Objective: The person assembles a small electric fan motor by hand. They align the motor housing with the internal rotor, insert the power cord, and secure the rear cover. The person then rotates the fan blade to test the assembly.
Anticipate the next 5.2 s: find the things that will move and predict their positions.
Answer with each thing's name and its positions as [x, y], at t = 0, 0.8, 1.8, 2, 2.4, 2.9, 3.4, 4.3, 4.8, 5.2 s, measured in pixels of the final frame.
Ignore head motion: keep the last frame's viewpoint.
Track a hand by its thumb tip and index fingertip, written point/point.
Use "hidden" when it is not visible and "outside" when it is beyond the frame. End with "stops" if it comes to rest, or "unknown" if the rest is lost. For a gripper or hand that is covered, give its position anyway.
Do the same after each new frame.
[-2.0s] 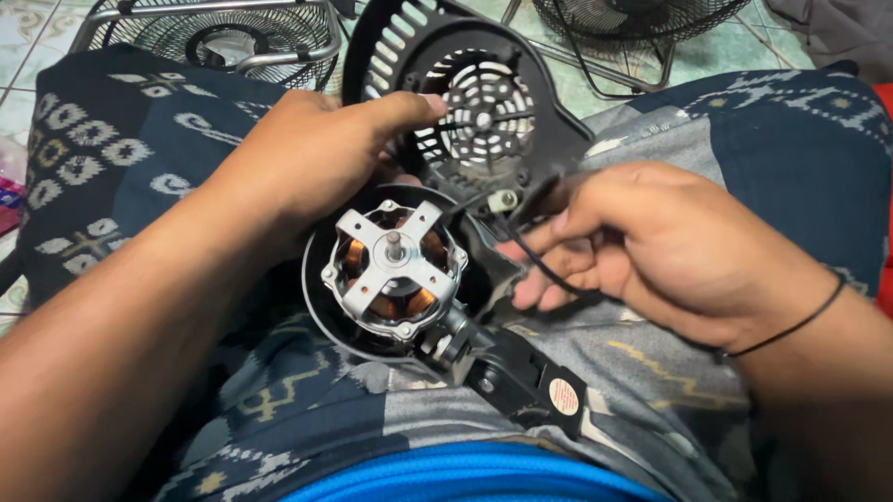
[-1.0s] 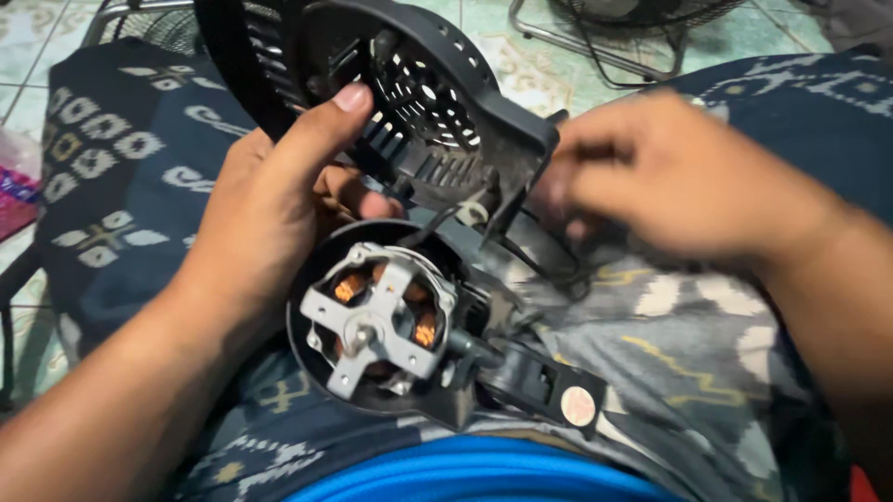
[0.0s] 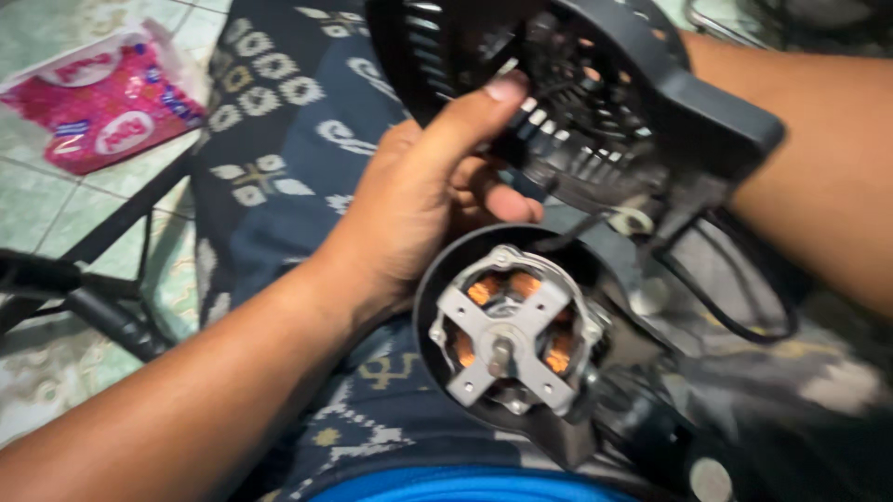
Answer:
fan motor in black housing: [512, 335] [514, 288] [537, 274] [559, 282] [547, 289] [538, 283] [537, 274] [541, 284] stops
black vented motor cover: [572, 91] [549, 72] [571, 111] [592, 131] [582, 148] [583, 102] [580, 118] [580, 174] [599, 188] [598, 190]
black power cord: [746, 332] [831, 219] [870, 268] [847, 269] [880, 253] [818, 312] [734, 318] [736, 286] [722, 296] [724, 303]
left hand: [500, 90]/[536, 142] [515, 82]/[558, 133] [521, 110]/[556, 115] [547, 112]/[579, 119] [502, 141]/[521, 183] [540, 135]/[600, 171] [533, 134]/[589, 168] [536, 137]/[572, 141] [553, 146]/[588, 149] [547, 130]/[578, 137]
right hand: [507, 69]/[519, 89] [864, 195]/[810, 212] outside/[855, 255] outside/[846, 281] outside/[873, 263] [833, 339]/[781, 297] [733, 355]/[717, 315] [688, 364]/[689, 324] [699, 354]/[687, 335] [721, 369]/[709, 337]

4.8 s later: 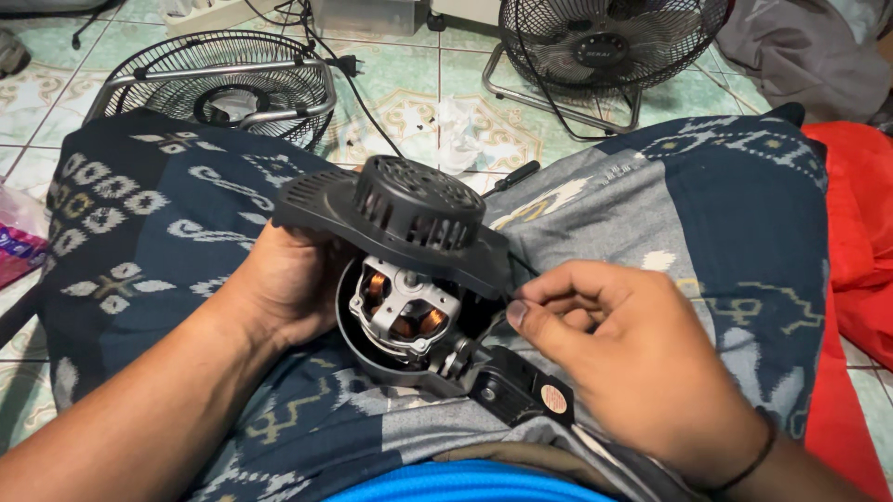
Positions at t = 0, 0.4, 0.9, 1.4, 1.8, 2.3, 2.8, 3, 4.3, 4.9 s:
fan motor in black housing: [406, 307] [408, 306] [403, 321] [403, 342] [396, 354] [438, 289] [439, 287] [439, 288] [424, 290] [424, 290]
black vented motor cover: [412, 218] [416, 220] [414, 227] [426, 249] [428, 256] [488, 183] [509, 173] [509, 173] [466, 161] [455, 167]
black power cord: [522, 272] [527, 277] [532, 301] [536, 312] [539, 320] [543, 331] [546, 340] [544, 339] [550, 211] [535, 203]
left hand: [363, 195]/[397, 192] [359, 185]/[390, 185] [357, 182]/[400, 170] [333, 167]/[403, 183] [336, 155]/[418, 168] [329, 108]/[450, 158] [423, 152]/[484, 232] [447, 162]/[490, 240] [478, 213]/[472, 226] [481, 220]/[473, 234]
right hand: [517, 319]/[514, 309] [537, 326]/[529, 306] [473, 356]/[476, 224] [436, 363]/[466, 235] [434, 376]/[477, 247] [525, 278]/[480, 246] [565, 237]/[485, 234] [575, 202]/[493, 219] [524, 213]/[528, 201] [500, 202]/[505, 190]

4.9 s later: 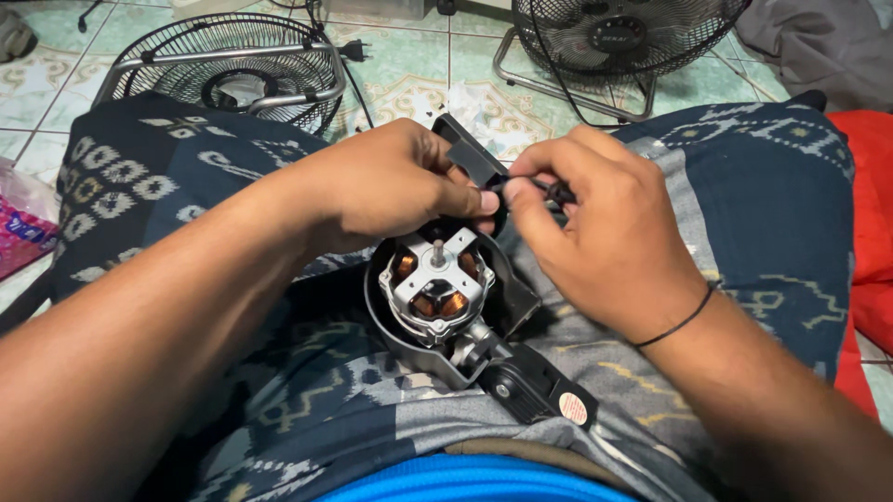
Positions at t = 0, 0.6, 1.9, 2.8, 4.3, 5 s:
fan motor in black housing: [435, 283] [435, 283] [435, 283] [435, 283] [435, 283] [479, 262]
black vented motor cover: [467, 153] [455, 160] [483, 167] [472, 150] [462, 162] [523, 141]
black power cord: [551, 191] [486, 193] [541, 191] hidden hidden [580, 221]
left hand: [494, 208]/[484, 223] [472, 209]/[483, 219] [480, 222]/[486, 227] [484, 214]/[487, 223] [466, 207]/[472, 216] [464, 346]/[457, 215]
right hand: [515, 190]/[520, 177] [494, 199]/[496, 184] [514, 220]/[510, 186] [467, 188]/[499, 164] [490, 218]/[509, 168] [572, 181]/[587, 156]

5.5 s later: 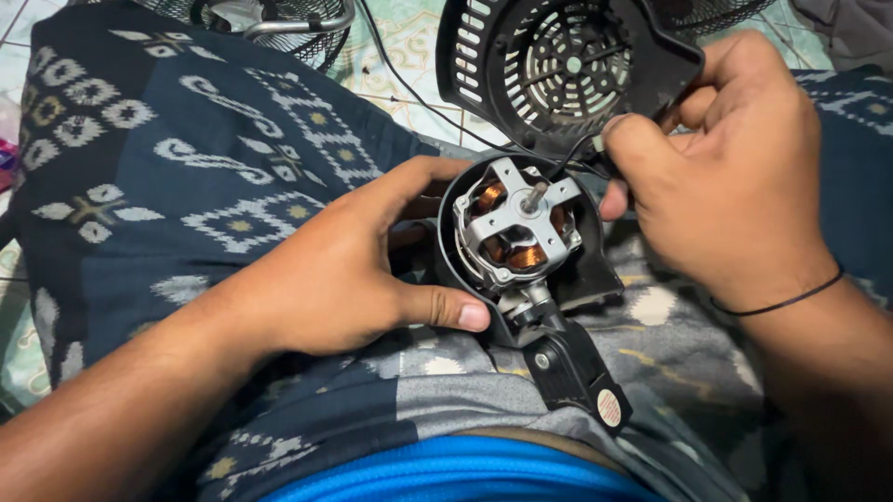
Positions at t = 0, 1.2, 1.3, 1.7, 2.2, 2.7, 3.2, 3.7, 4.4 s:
fan motor in black housing: [516, 226] [488, 202] [487, 196] [493, 182] [493, 179] [489, 188] [537, 186] [549, 186] [567, 186]
black vented motor cover: [569, 67] [549, 62] [553, 65] [564, 67] [569, 71] [577, 71] [635, 74] [672, 77] [738, 68]
black power cord: [593, 167] [598, 159] [600, 161] [603, 158] [606, 164] [620, 165] [688, 158] [660, 137] [621, 109]
left hand: [483, 327]/[491, 182] [452, 271]/[476, 182] [447, 264]/[465, 174] [445, 236]/[425, 167] [452, 250]/[405, 159] [441, 268]/[454, 121] [462, 279]/[505, 114] [468, 277]/[524, 111] [482, 262]/[566, 98]
right hand: [622, 111]/[664, 87] [581, 90]/[623, 73] [582, 84]/[621, 73] [597, 73]/[616, 74] [605, 80]/[624, 83] [630, 92]/[644, 71] [692, 114]/[698, 143] [640, 182]/[635, 154] [657, 87]/[594, 151]

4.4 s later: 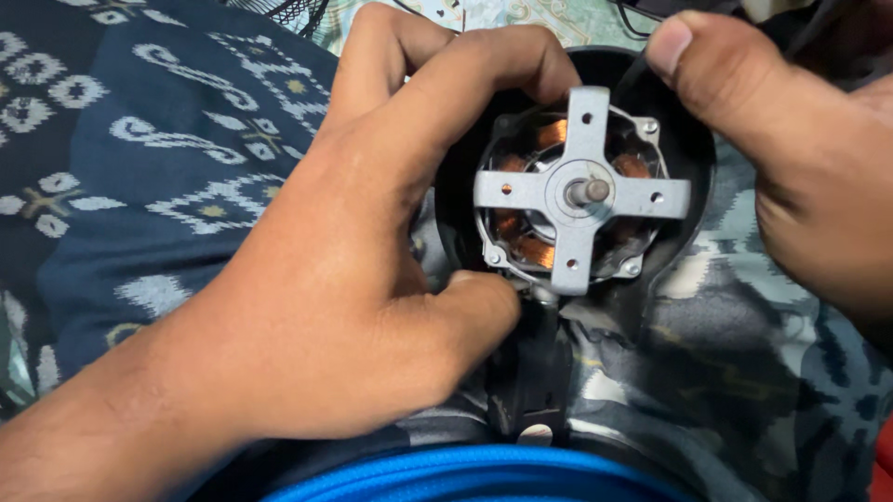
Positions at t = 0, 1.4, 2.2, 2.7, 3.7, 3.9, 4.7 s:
fan motor in black housing: [572, 192] [557, 188] [541, 166] [562, 151] [564, 170] [552, 168] [530, 82]
black vented motor cover: [781, 21] [726, 7] [675, 11] [630, 9] [725, 40] [687, 46] outside
black power cord: [635, 77] [660, 90] [625, 98] [632, 72] [762, 92] [703, 117] hidden
left hand: [471, 268]/[570, 66] [467, 275]/[558, 70] [649, 216]/[533, 93] [661, 207]/[537, 118] [660, 215]/[547, 63] [626, 217]/[514, 120] outside/[480, 30]
right hand: [680, 48]/[602, 128] [688, 96]/[688, 69] [661, 59]/[694, 151] [680, 27]/[683, 99] [672, 203]/[649, 153] [663, 207]/[621, 153] [622, 21]/[665, 43]

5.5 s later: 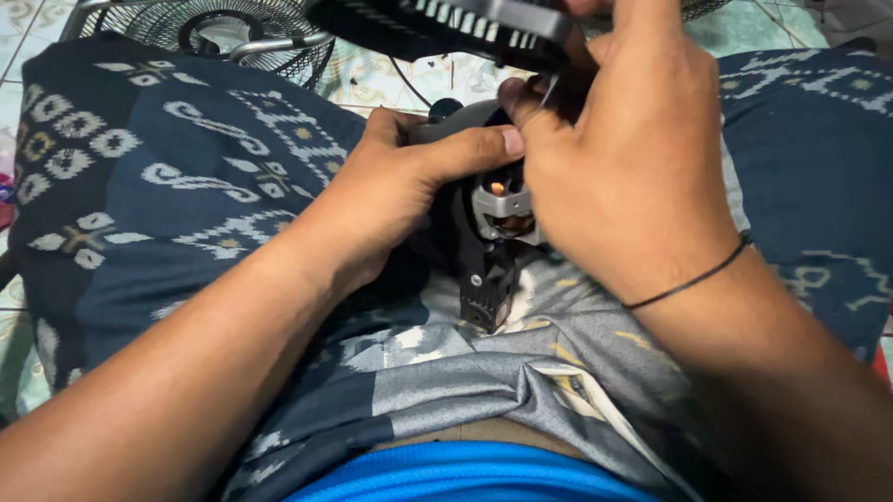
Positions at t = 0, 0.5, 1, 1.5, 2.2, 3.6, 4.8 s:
fan motor in black housing: [500, 202] [517, 197] [534, 216] [499, 188] [505, 191] [452, 207] [457, 174]
black vented motor cover: [453, 25] [614, 41] [533, 24] [589, 57] [512, 67] [486, 136] [541, 90]
black power cord: hidden [559, 125] [556, 133] [554, 140] hidden hidden [584, 250]
left hand: [509, 142]/[471, 139] [469, 124]/[471, 165] [508, 157]/[528, 196] [453, 130]/[490, 162] [466, 140]/[495, 166] [439, 146]/[478, 154] [458, 102]/[501, 150]
right hand: [516, 86]/outside [570, 98]/[591, 102] [548, 83]/[600, 5] [564, 132]/[581, 123] [553, 125]/[555, 73] [509, 217]/[543, 139] [622, 122]/[549, 195]

